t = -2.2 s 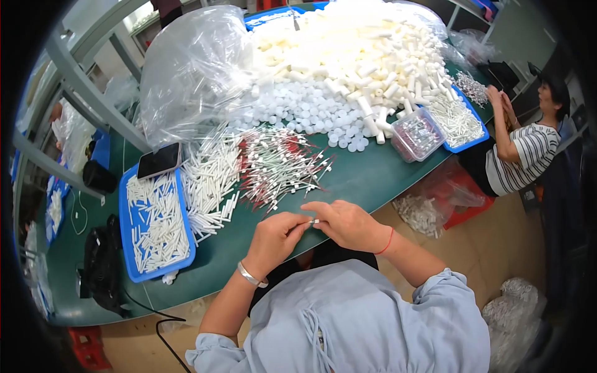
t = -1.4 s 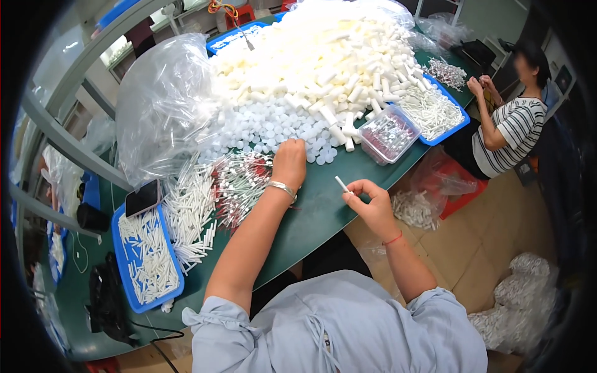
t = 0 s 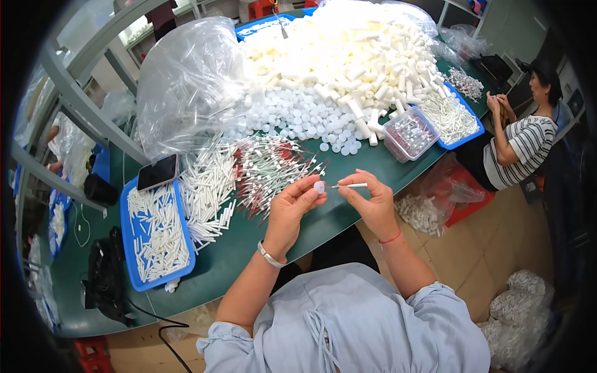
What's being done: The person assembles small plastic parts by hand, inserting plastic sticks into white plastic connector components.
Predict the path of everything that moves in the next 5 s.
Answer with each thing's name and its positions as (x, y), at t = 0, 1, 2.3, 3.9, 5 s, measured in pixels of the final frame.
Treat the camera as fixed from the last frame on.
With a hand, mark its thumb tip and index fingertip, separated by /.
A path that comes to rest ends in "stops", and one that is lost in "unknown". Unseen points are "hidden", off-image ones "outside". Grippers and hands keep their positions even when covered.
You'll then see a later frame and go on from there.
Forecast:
small connector with red wire: (337, 186) (351, 183) hidden hidden hidden
translucent round cap: (319, 186) (347, 182) (337, 179) hidden (318, 210)
white foam cylinder: hidden hidden (325, 193) (311, 196) (308, 210)
left hand: (314, 190)/(317, 177) (345, 187)/(344, 176) (320, 196)/(326, 186) (261, 141)/(256, 132) (307, 214)/(306, 207)
right hand: (342, 190)/(343, 185) (354, 184)/(349, 181) (337, 186)/(333, 179) (316, 204)/(312, 190) (320, 215)/(310, 203)

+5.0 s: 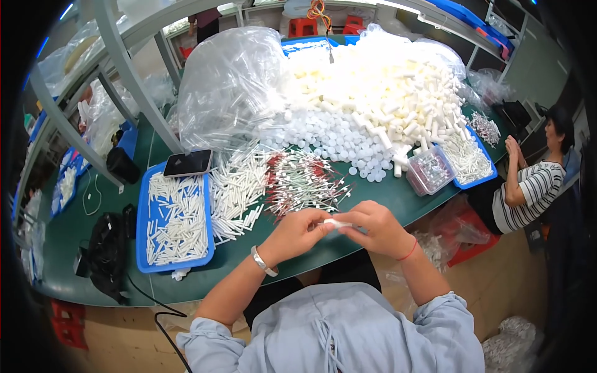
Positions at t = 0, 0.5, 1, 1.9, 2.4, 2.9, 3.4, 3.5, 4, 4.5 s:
translucent round cap: (344, 225) (335, 230) (349, 242) (370, 260) (367, 249) (365, 248) (363, 249) (362, 254) hidden hidden
white foam cylinder: (334, 224) (333, 231) (342, 246) (379, 267) (374, 257) (372, 256) (364, 261) (362, 266) (386, 288) hidden
small clear plastic bag: hidden hidden hidden (405, 289) (405, 289) (405, 289) (405, 289) (405, 289) (400, 286) (402, 305)
left hand: (332, 227)/(331, 221) (330, 223)/(338, 230) (335, 239)/(338, 255) (361, 254)/(376, 253) (359, 258)/(371, 256) (358, 253)/(371, 253) (359, 248)/(368, 251) (360, 254)/(368, 258) (381, 276)/(374, 282) (382, 290)/(380, 289)
right hand: (345, 230)/(338, 217) (336, 236)/(330, 223) (339, 253)/(319, 233) (374, 267)/(370, 265) (367, 256)/(374, 253) (366, 250)/(368, 254) (373, 258)/(370, 256) (369, 277)/(383, 252) (382, 296)/(384, 280) (417, 297)/(427, 297)

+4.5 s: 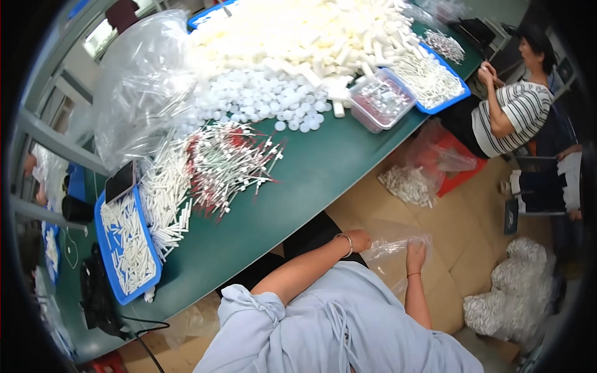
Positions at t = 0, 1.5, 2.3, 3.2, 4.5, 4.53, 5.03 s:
small clear plastic bag: (396, 254) (369, 246) stops
thin white sleeve: hidden hidden (205, 175) (257, 182) (302, 160) (306, 157) (344, 132)
small connector with red wire: hidden (250, 148) (222, 173) (267, 180) (316, 161) (319, 158) (321, 135)
left hand: (368, 244)/(366, 243) (171, 168)/(170, 159) (206, 177)/(206, 160) (255, 185)/(252, 163) (290, 142)/(287, 123) (288, 137)/(286, 121) (292, 143)/(290, 132)
right hand: (409, 242)/(421, 239) (256, 150)/(258, 147) (229, 176)/(229, 169) (267, 186)/(261, 165) (316, 166)/(315, 158) (319, 163)/(318, 157) (335, 136)/(329, 131)

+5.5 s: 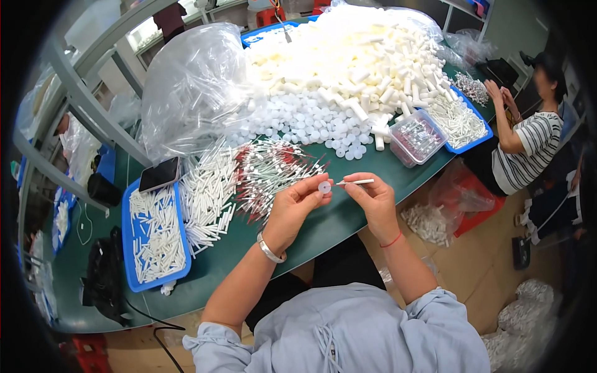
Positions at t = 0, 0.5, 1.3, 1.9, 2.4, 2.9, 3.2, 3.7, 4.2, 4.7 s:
thin white sleeve: (362, 182) (364, 183) (355, 195) (369, 183) (399, 172) hidden hidden hidden hidden hidden
small connector with red wire: (340, 184) (343, 183) (342, 197) (356, 184) (388, 173) hidden hidden hidden hidden hidden
translucent round cap: (325, 187) (324, 187) (333, 199) (349, 185) (382, 174) (369, 162) (333, 177) (319, 198) hidden hidden
white foam cylinder: hidden hidden hidden hidden hidden (354, 158) (323, 181) (308, 205) (291, 190) (317, 176)
left hand: (324, 192)/(326, 176) (320, 190)/(323, 178) (328, 197)/(334, 191) (349, 190)/(347, 178) (357, 119)/(363, 114) (353, 158)/(350, 150) (327, 184)/(329, 174) (308, 200)/(309, 191) (303, 197)/(300, 177) (243, 124)/(243, 124)
right hand: (348, 186)/(346, 178) (349, 188)/(348, 180) (344, 201)/(343, 195) (357, 186)/(352, 183) (390, 170)/(385, 169) (372, 164)/(367, 157) (338, 181)/(336, 172) (333, 198)/(325, 190) (312, 208)/(300, 193) (315, 179)/(316, 170)

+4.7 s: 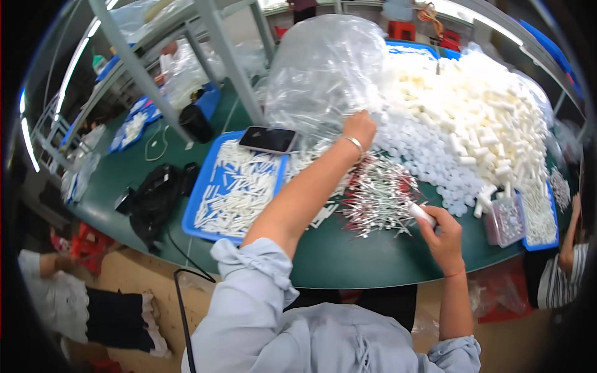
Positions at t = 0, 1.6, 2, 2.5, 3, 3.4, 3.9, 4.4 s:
translucent round cap: hidden hidden hidden (409, 293) (416, 287) (413, 283) (415, 280) (415, 293)
white foam cylinder: (422, 215) hidden hidden (406, 304) (421, 297) (414, 293) (414, 286) (411, 304)
left hand: (366, 130)/(365, 130) (408, 244)/(407, 243) (406, 271)/(399, 275) (404, 280)/(416, 301) (406, 290)/(419, 287) (405, 286)/(419, 285) (409, 280)/(420, 280) (413, 291)/(416, 301)
right hand: (419, 218)/(423, 209) (407, 250)/(406, 229) (407, 280)/(396, 248) (427, 304)/(435, 284) (414, 296)/(419, 291) (411, 289)/(417, 291) (423, 284)/(412, 294) (402, 319)/(425, 294)

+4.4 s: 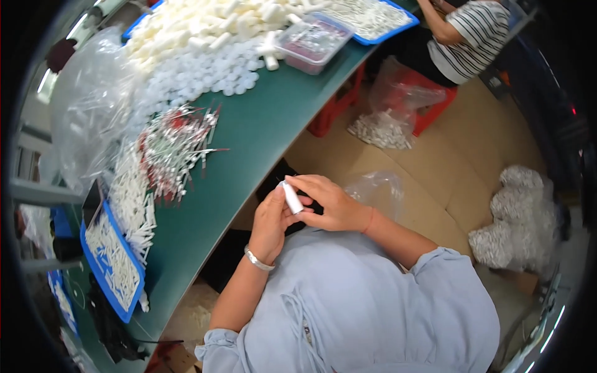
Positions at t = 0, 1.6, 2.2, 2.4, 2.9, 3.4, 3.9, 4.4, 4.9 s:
thin white sleeve: hidden hidden (155, 169) (162, 173) (172, 179) (191, 186) (199, 179) (214, 144) (255, 81)
small connector with red wire: hidden (217, 126) (190, 151) (189, 160) (195, 165) (199, 178) (203, 175) (218, 134) (236, 94)
left hand: (280, 187)/(300, 189) (136, 185)/(137, 186) (156, 176)/(153, 160) (164, 180)/(161, 162) (172, 187)/(166, 167) (191, 191)/(182, 167) (200, 186)/(195, 179) (201, 120)/(197, 113) (205, 93)/(203, 85)
right hand: (302, 217)/(292, 179) (223, 128)/(226, 123) (194, 153)/(191, 149) (194, 159)/(189, 154) (203, 162)/(199, 157) (206, 177)/(203, 173) (209, 175)/(207, 171) (227, 137)/(227, 131) (245, 91)/(243, 88)

